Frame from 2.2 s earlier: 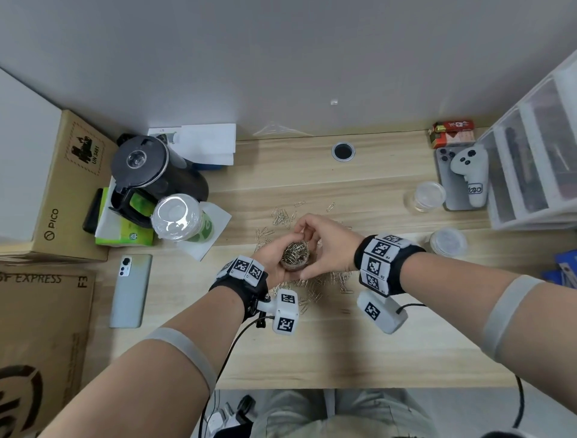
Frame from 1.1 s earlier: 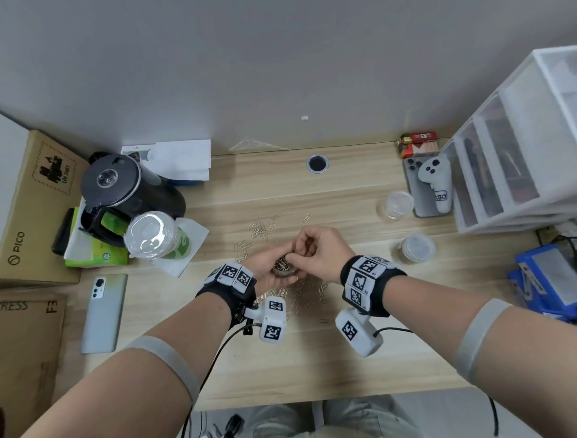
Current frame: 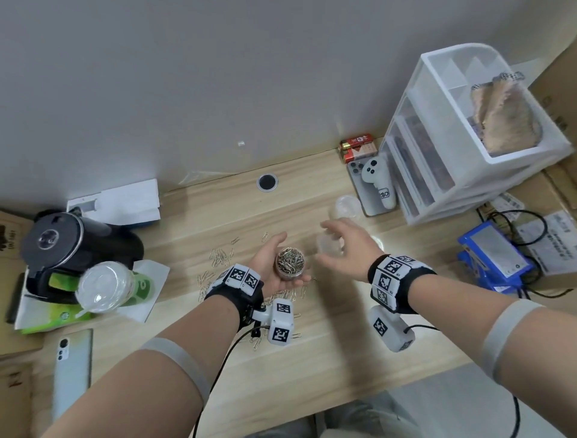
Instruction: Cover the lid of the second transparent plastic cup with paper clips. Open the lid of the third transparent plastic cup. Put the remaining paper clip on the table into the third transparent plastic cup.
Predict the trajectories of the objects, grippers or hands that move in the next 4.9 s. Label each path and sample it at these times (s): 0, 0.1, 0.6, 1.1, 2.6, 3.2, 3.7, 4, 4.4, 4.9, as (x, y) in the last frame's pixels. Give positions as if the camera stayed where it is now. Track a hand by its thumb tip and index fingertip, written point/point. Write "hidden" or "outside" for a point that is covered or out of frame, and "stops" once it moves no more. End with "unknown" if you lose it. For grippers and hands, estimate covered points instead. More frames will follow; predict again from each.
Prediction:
small clear plastic cup: (289, 263) (285, 264) (264, 282) (272, 284) hidden hidden (374, 243) stops
round clear plastic lid: (329, 243) (306, 253) (261, 281) (270, 284) hidden hidden (376, 241) stops
small clear plastic cup: (346, 210) (346, 210) (346, 210) (346, 210) (346, 210) (289, 226) (266, 246) (271, 256) (242, 263) (222, 276)
round clear plastic lid: (348, 207) (348, 207) (348, 207) (348, 207) (348, 207) (290, 223) (267, 243) (273, 253) (300, 247) (329, 240)
left hand: (290, 234)/(305, 258) (281, 239)/(304, 258) (255, 271)/(269, 267) (263, 278)/(280, 281) (276, 243)/(288, 257) (242, 247)/(256, 260) (258, 243)/(272, 256) (257, 242)/(271, 259) (230, 251)/(251, 274) (208, 263)/(227, 288)
right hand: (316, 255)/(323, 223) (296, 270)/(298, 232) (264, 300)/(250, 258) (261, 301)/(272, 275) (338, 233)/(357, 206) (280, 233)/(288, 216) (254, 259)/(259, 239) (265, 271)/(260, 243) (331, 248)/(316, 230) (304, 282)/(305, 266)

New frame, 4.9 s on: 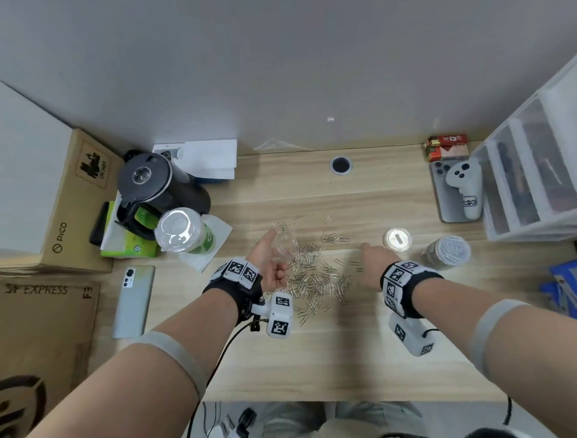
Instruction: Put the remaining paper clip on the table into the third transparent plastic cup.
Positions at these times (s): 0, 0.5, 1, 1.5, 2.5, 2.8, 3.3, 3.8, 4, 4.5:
small clear plastic cup: (285, 247) (259, 253) (249, 258) (250, 255) (231, 268) (232, 266) (225, 280) (240, 275) (246, 273) (252, 275)
pile of silver paper clips: (316, 275) (316, 275) (316, 275) (316, 275) (309, 292) (309, 290) (307, 294) (307, 296) (303, 289) (296, 290)
left hand: (275, 231)/(288, 259) (249, 239)/(264, 263) (241, 243)/(256, 265) (244, 239)/(258, 261) (222, 256)/(236, 277) (222, 253)/(238, 271) (215, 270)/(231, 289) (230, 263)/(247, 283) (237, 260)/(253, 281) (243, 262)/(257, 288)
right hand: (364, 273)/(367, 257) (328, 249)/(329, 239) (306, 257)/(312, 260) (310, 249)/(314, 249) (262, 246)/(267, 238) (272, 256)/(280, 256) (252, 264)/(250, 246) (278, 280)/(280, 275) (286, 292)/(282, 249) (295, 313)/(278, 269)

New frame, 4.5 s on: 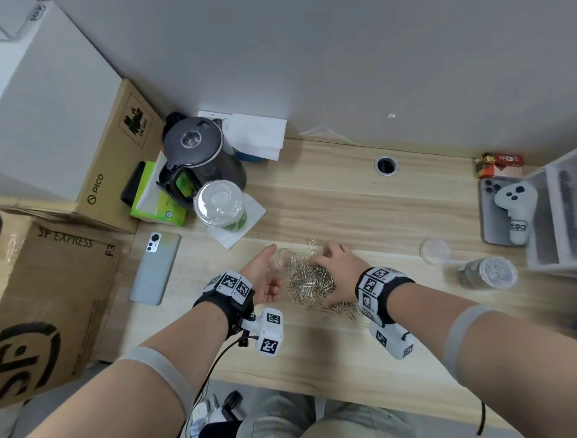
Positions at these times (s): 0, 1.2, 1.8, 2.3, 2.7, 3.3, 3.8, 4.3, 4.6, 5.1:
small clear plastic cup: (283, 262) (296, 275) (297, 269) (300, 276) (299, 276) (288, 281) (288, 282) (285, 285) stops
pile of silver paper clips: (312, 284) (320, 291) (327, 292) (330, 303) (333, 299) (325, 289) (326, 287) (320, 290) (316, 290) (310, 286)
left hand: (275, 246)/(286, 275) (289, 263)/(307, 284) (289, 259)/(306, 282) (299, 264)/(312, 277) (295, 261)/(313, 279) (298, 264)/(298, 277) (297, 262)/(293, 273) (291, 261)/(297, 281) (287, 264)/(297, 287) (278, 258)/(297, 289)
right hand: (323, 307)/(309, 260) (310, 287)/(304, 268) (327, 269)/(321, 265) (312, 282)/(298, 277) (326, 263)/(311, 260) (347, 320)/(332, 274) (352, 313)/(344, 268) (332, 334)/(321, 264) (318, 324)/(311, 269) (312, 301)/(306, 282)

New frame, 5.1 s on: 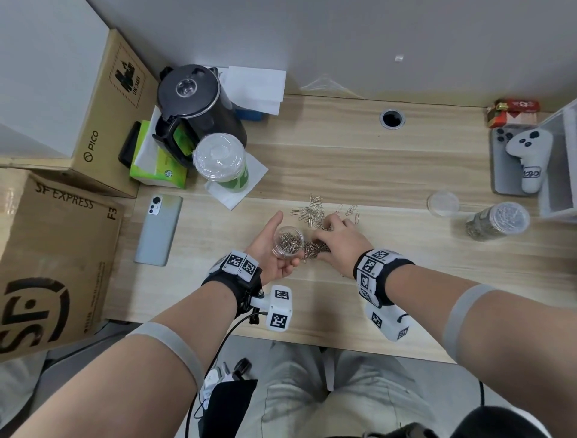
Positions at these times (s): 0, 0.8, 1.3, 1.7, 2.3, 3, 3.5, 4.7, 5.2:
small clear plastic cup: (288, 242) (303, 230) (302, 234) (293, 229) (258, 236) (264, 228) (273, 228) (290, 232) (291, 230)
pile of silver paper clips: (316, 244) (330, 244) (336, 255) (329, 238) (305, 245) (314, 250) (312, 248) (323, 240) (322, 240)
left hand: (282, 212)/(302, 244) (297, 218)/(313, 235) (298, 223)/(317, 235) (292, 213)/(310, 231) (255, 221)/(272, 234) (261, 213)/(277, 227) (271, 213)/(288, 228) (288, 217)/(304, 233) (288, 216)/(303, 230)
right hand: (317, 256)/(311, 238) (325, 218)/(320, 218) (319, 229)/(303, 226) (338, 200)/(330, 191) (286, 232)/(288, 216) (298, 230)/(287, 213) (302, 264)/(294, 244) (327, 268)/(311, 218) (324, 242)/(313, 234)

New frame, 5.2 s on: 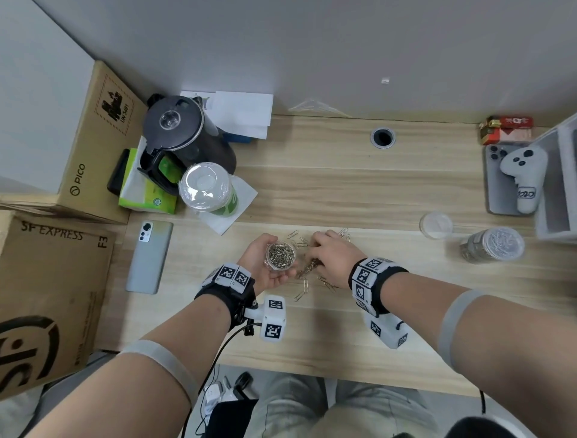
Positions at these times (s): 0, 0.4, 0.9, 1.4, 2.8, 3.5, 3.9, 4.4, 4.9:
small clear plastic cup: (280, 256) (290, 251) (299, 254) (295, 247) (276, 247) (258, 247) (256, 246) (266, 250) (271, 262)
pile of silver paper clips: (313, 265) (331, 271) (329, 278) (334, 264) (321, 268) (321, 268) (319, 272) (318, 269) (313, 272)
left hand: (277, 242)/(292, 256) (286, 236)/(300, 253) (301, 236)/(313, 247) (290, 229)/(307, 246) (272, 230)/(287, 245) (253, 230)/(270, 243) (251, 229)/(267, 242) (261, 233)/(278, 247) (267, 245)/(281, 256)
right hand: (315, 268)/(304, 260) (330, 252)/(317, 251) (303, 248)/(294, 242) (337, 258)/(341, 218) (344, 226)/(341, 224) (308, 221)/(305, 209) (295, 248)/(289, 238) (330, 297)/(306, 250) (318, 290)/(303, 263)

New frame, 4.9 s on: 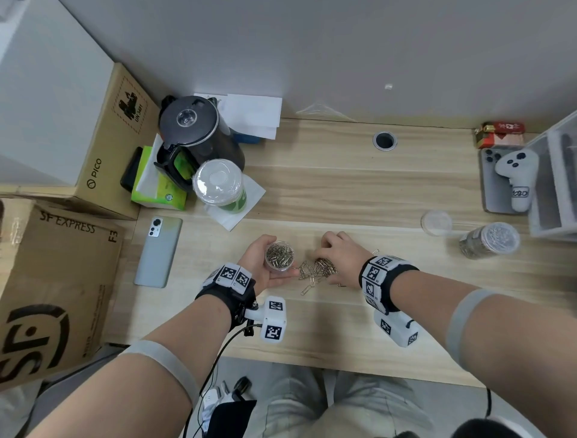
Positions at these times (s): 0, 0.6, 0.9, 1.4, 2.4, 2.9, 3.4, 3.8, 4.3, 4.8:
small clear plastic cup: (279, 256) (284, 258) (288, 255) (300, 252) (306, 254) (298, 251) stops
pile of silver paper clips: (318, 268) (320, 272) (328, 274) (334, 279) (338, 271) (336, 266) (331, 266) (329, 265) (326, 268) (332, 272)
left hand: (276, 239)/(289, 251) (282, 241)/(294, 254) (286, 239)/(298, 253) (301, 233)/(315, 247) (318, 253)/(312, 247) (313, 245)/(308, 244) (311, 241)/(307, 243) (309, 242)/(306, 244) (310, 242)/(307, 247) (298, 228)/(309, 252)
right hand: (325, 284)/(310, 258) (330, 264)/(321, 261) (334, 262)/(325, 259) (311, 247)/(299, 241) (377, 254)/(363, 245) (359, 266)/(344, 242) (335, 283)/(330, 252) (327, 278)/(325, 256) (336, 268)/(328, 266) (326, 249)/(321, 247)

